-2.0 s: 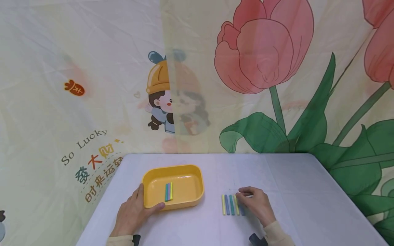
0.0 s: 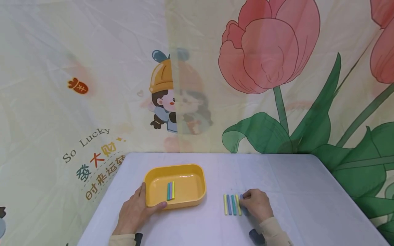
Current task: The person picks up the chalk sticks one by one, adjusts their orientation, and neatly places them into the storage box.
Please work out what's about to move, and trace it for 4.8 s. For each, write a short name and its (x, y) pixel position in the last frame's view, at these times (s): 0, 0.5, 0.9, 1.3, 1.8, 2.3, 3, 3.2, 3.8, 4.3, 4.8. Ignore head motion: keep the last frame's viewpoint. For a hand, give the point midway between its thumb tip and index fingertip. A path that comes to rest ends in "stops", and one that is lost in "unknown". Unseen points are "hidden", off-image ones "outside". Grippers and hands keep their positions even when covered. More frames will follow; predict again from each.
blue chalk stick: (243, 204) (240, 201) (236, 197) (230, 194) (215, 188) (201, 182) (181, 178) (179, 181) (177, 184) (176, 188) (176, 190)
right hand: (241, 202) (239, 197) (235, 193) (229, 188) (212, 182) (199, 176) (180, 173) (178, 176) (175, 180) (174, 184) (174, 186)

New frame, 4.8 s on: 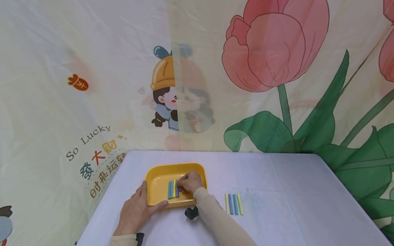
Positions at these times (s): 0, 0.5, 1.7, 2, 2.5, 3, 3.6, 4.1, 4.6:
right hand: (176, 185) (176, 183) (189, 182) (210, 180) (237, 188) (240, 200) (238, 200) (239, 200) (235, 194)

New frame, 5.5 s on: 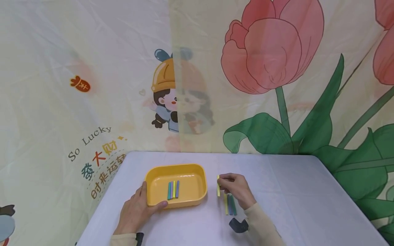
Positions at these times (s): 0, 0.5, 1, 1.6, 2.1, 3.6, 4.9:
yellow chalk stick: (219, 186) (203, 174) (188, 175) (184, 179) (180, 183) (179, 189) (180, 189)
right hand: (217, 180) (201, 168) (187, 170) (183, 175) (179, 179) (176, 185) (199, 183)

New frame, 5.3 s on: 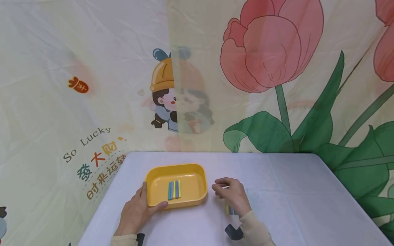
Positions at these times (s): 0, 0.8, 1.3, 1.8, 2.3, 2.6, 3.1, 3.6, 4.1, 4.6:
green chalk stick: (235, 211) (235, 211) (235, 205) (235, 203) (235, 202) (235, 201) (234, 196) (229, 190) (221, 184) (208, 177)
right hand: (212, 185) (234, 196) (235, 201) (234, 199) (234, 198) (234, 198) (233, 192) (228, 185) (219, 179) (205, 173)

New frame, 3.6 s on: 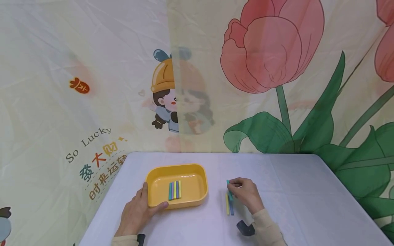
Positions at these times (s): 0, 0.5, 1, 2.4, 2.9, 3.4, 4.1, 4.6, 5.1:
green chalk stick: (230, 191) (222, 185) (208, 178) (182, 177) (181, 181) (181, 187) stops
right hand: (229, 186) (220, 179) (206, 173) (180, 173) (179, 177) (179, 184) (179, 186) (178, 185) (177, 182)

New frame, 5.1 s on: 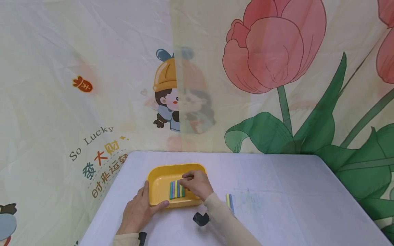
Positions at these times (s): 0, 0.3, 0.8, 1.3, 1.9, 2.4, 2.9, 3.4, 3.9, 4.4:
right hand: (179, 181) (182, 180) (197, 181) (215, 183) (228, 192) (231, 201) stops

